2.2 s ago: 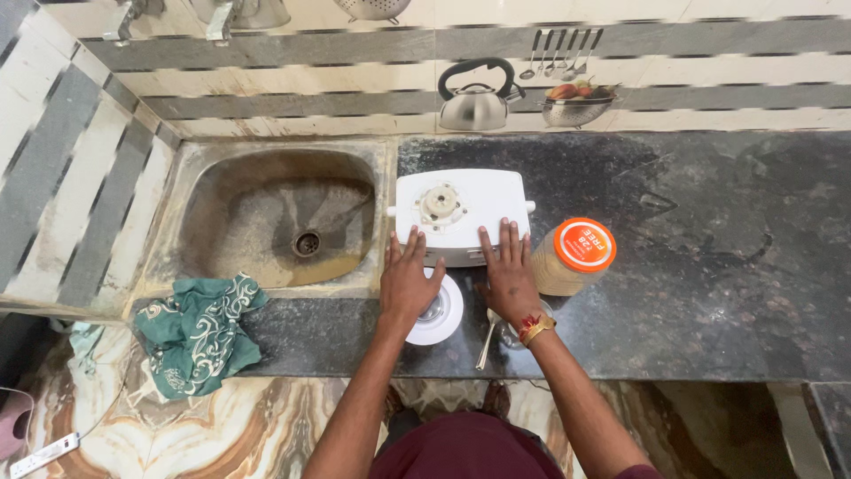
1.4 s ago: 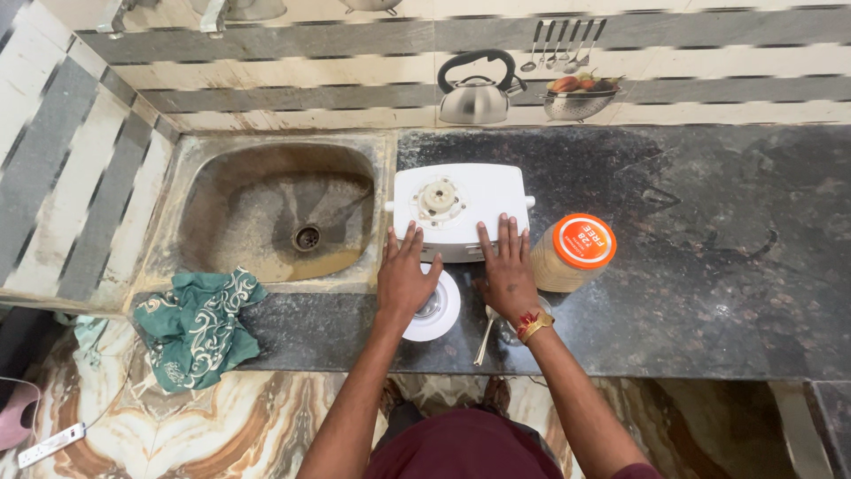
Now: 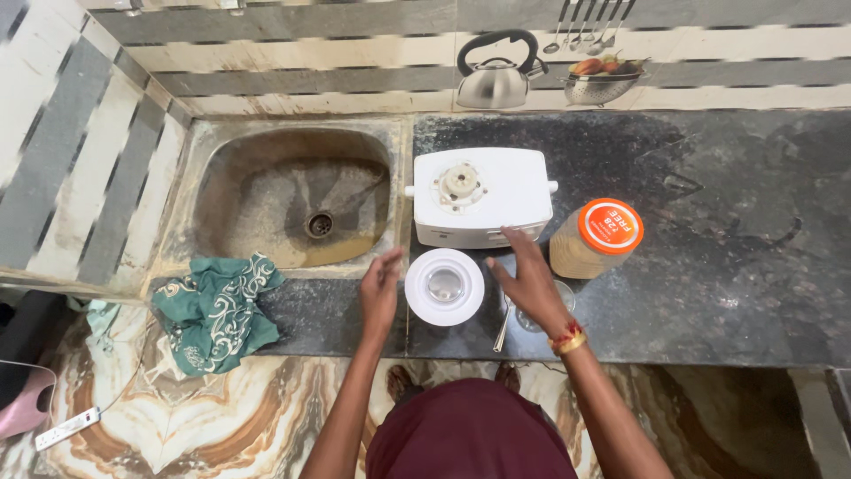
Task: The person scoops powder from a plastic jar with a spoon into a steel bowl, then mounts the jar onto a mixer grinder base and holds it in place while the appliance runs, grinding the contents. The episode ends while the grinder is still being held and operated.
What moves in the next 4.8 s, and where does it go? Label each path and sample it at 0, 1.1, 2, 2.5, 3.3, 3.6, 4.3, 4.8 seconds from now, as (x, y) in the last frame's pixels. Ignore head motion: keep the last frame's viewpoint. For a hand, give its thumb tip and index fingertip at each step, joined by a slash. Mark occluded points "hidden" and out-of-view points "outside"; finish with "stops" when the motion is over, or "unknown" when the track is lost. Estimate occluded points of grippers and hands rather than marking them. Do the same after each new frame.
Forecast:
white round grinder lid: (444, 286) (437, 266) (404, 337) (371, 323) (436, 316) stops
steel grinder jar: hidden (419, 295) (464, 279) stops
clear plastic jar of powder: (586, 246) (586, 246) (586, 246) (579, 244) (586, 247) (593, 233) (506, 247) (415, 235)
orange jar lid: (610, 225) (610, 225) (610, 225) (605, 221) (621, 235) (630, 230) (540, 258) (582, 338)
left hand: (396, 265)/(399, 249) (459, 323)/(422, 263) (374, 334)/(377, 312) (353, 312)/(343, 302) (360, 321)/(336, 306) (366, 301)/(343, 282) (511, 284)/(492, 203) (450, 269)/(373, 202)
right hand: (490, 263)/(506, 228) (421, 296)/(438, 234) (437, 299)/(427, 292) (575, 220)/(638, 187) (587, 250)/(640, 210) (591, 242)/(653, 201) (494, 292)/(552, 210) (559, 348)/(601, 310)

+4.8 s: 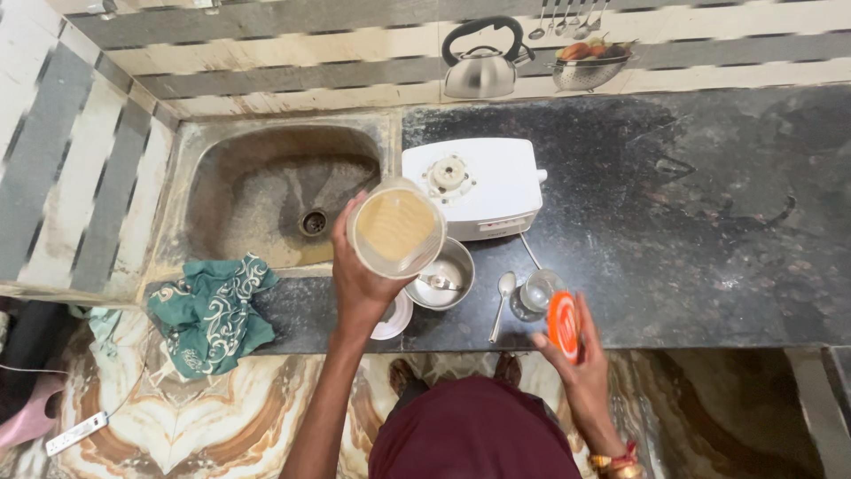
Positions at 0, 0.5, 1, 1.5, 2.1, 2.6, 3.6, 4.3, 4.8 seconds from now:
clear plastic jar of powder: (396, 230) (403, 239) (408, 241) (424, 263) (375, 230) (389, 241) (411, 253) (408, 254) (386, 255)
orange jar lid: (565, 326) (552, 284) (543, 292) (535, 297) stops
steel spoon: (501, 303) (501, 303) (501, 303) (492, 298) (485, 311) (465, 271) hidden (439, 281) (410, 270)
left hand: (430, 263)/(349, 199) (437, 274)/(358, 212) (437, 271)/(364, 210) (432, 295)/(410, 250) (405, 255)/(332, 206) (413, 268)/(351, 216) (393, 272)/(421, 238) (396, 276)/(422, 235) (406, 289)/(362, 229)
right hand: (544, 336)/(586, 296) (557, 279)/(542, 275) (515, 312)/(568, 276) (487, 321)/(502, 318) (490, 334)/(495, 324) (517, 306)/(513, 291) (454, 272)/(452, 266) (457, 279)/(455, 270) (463, 278)/(463, 269)

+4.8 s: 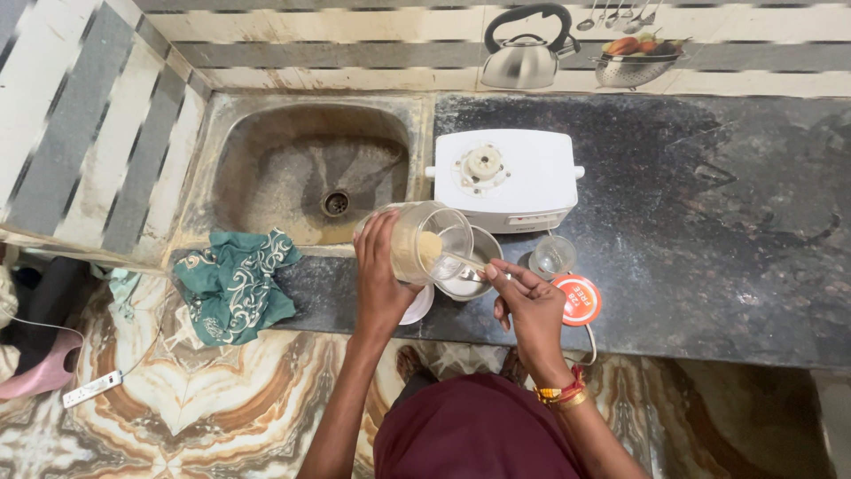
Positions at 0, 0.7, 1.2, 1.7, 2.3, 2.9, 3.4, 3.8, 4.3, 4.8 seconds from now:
clear plastic jar of powder: (418, 242) (398, 239) (389, 254) (396, 255) (414, 254) (437, 254) (440, 253) (418, 247) (409, 247) (390, 246)
steel spoon: (460, 259) (480, 249) (481, 256) (484, 270) (520, 269) (494, 268) (473, 267) (458, 267) (449, 260) (474, 255)
left hand: (433, 278)/(395, 213) (409, 273)/(366, 214) (405, 288)/(349, 233) (413, 286)/(355, 234) (435, 284)/(383, 230) (424, 284)/(442, 242) (421, 281)/(459, 242) (422, 283)/(404, 222) (426, 283)/(383, 222) (406, 284)/(350, 226)
right hand: (494, 273)/(493, 263) (524, 267)/(522, 258) (497, 265)/(500, 255) (512, 292)/(513, 281) (560, 308)/(562, 295) (477, 275)/(479, 263) (470, 282)/(465, 277) (481, 275)/(480, 268) (483, 272)/(483, 265) (517, 272)/(516, 263)

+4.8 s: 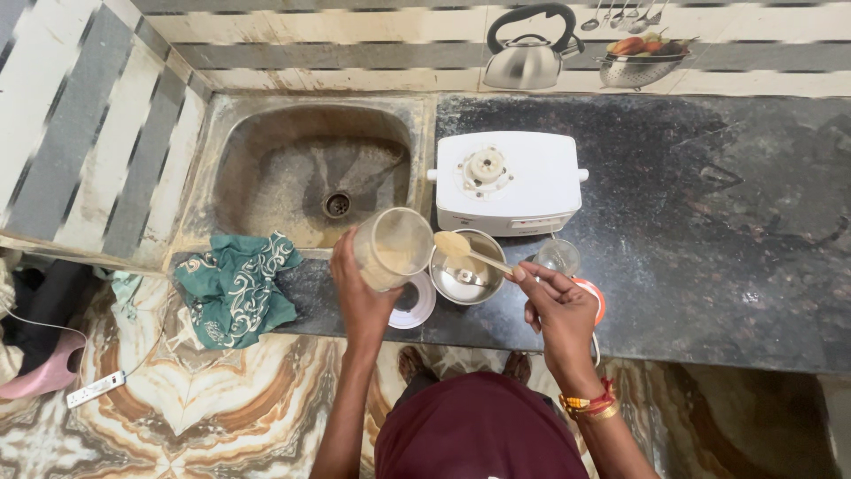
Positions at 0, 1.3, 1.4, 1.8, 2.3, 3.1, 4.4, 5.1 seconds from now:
clear plastic jar of powder: (394, 247) (406, 267) (408, 264) (423, 258) (437, 255) (418, 253) (399, 254) (436, 238)
steel spoon: (479, 257) (510, 281) (518, 278) (507, 296) (497, 279) (475, 276) (512, 256) (535, 298)
left hand: (410, 285)/(353, 227) (427, 293)/(367, 244) (431, 293)/(372, 243) (441, 299)/(402, 235) (425, 286)/(443, 239) (430, 290)/(401, 228) (417, 285)/(355, 235) (459, 271)/(394, 207)
right hand: (522, 274)/(521, 265) (525, 303)/(528, 288) (540, 298)/(543, 285) (522, 302)/(527, 286) (481, 272)/(486, 259) (493, 284)/(492, 276) (541, 295)/(546, 286) (534, 332)/(532, 332)

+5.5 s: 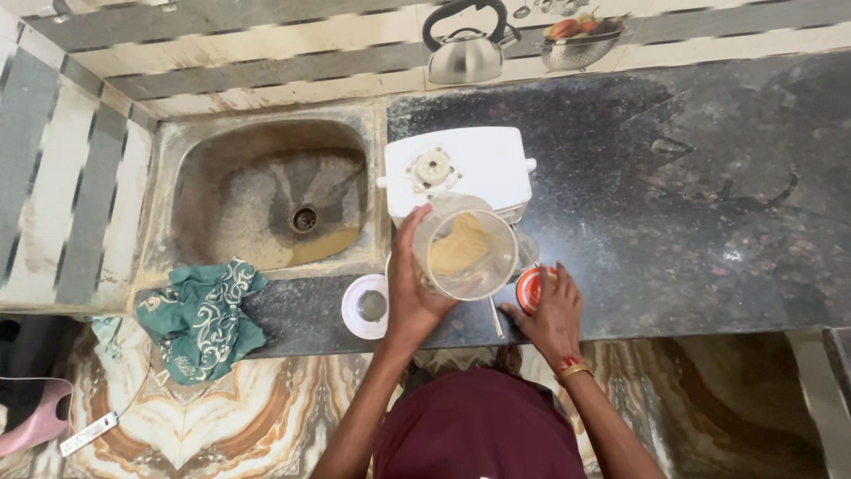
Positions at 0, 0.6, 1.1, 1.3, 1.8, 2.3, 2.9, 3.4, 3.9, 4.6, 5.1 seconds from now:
white round grinder lid: (370, 306) (370, 306) (370, 306) (370, 306) (370, 306) (370, 306) (370, 306) (379, 304) (350, 304) (402, 272) (424, 268)
clear plastic jar of powder: (464, 247) (522, 241) (536, 247) (540, 256) (539, 268) (550, 234) (585, 210) (569, 211) stops
orange jar lid: (537, 289) (540, 306) (594, 277) (651, 255) (590, 276) (601, 237) (618, 200) (588, 184) stops
small clear drinking glass: (525, 250) (525, 250) (525, 250) (525, 250) (525, 250) (525, 250) (525, 250) (525, 250) (525, 250) (512, 253) (524, 272)
left hand: (479, 282)/(419, 211) (536, 284)/(484, 206) (547, 288)/(503, 209) (546, 298)/(512, 216) (558, 311)/(547, 221) (564, 265)/(538, 205) (513, 289)/(492, 243) (410, 323)/(361, 280) (364, 309)/(344, 290) (383, 257)/(378, 246) (405, 254)/(392, 245)
right hand: (507, 305)/(545, 268) (533, 299)/(548, 267) (562, 282)/(597, 253) (611, 285)/(651, 217) (564, 313)/(540, 259) (551, 243)/(588, 190) (579, 213)/(616, 160) (556, 199)/(581, 157) (556, 273)/(572, 253) (499, 263)/(503, 227) (465, 250)/(472, 240)

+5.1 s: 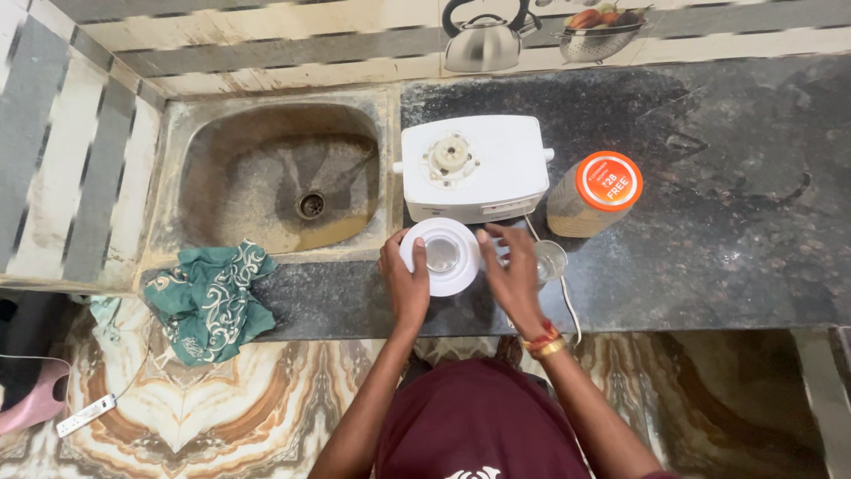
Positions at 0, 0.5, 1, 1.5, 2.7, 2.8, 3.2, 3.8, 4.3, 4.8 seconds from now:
white round grinder lid: (440, 257) (440, 256) (442, 258) (446, 253) (464, 107) (461, 109) (466, 102) (467, 97) (466, 98) (474, 97)
steel grinder jar: (440, 266) (441, 264) (442, 261) (443, 259) (446, 151) (444, 154) (454, 155) (466, 154) stops
left hand: (420, 243)/(407, 234) (416, 224)/(409, 232) (417, 229)/(410, 236) (419, 258)/(419, 246) (433, 110)/(432, 94) (429, 109)/(433, 95) (438, 97)/(408, 69) (499, 88)/(474, 55) (492, 85)/(468, 53) (495, 87)/(475, 54)
right hand: (482, 240)/(488, 231) (442, 223)/(462, 228) (443, 226)/(462, 224) (442, 293)/(447, 220) (440, 155)/(480, 76) (434, 157)/(482, 82) (465, 245)/(501, 193) (483, 244)/(527, 204) (388, 349)/(388, 328) (250, 406)/(278, 389)

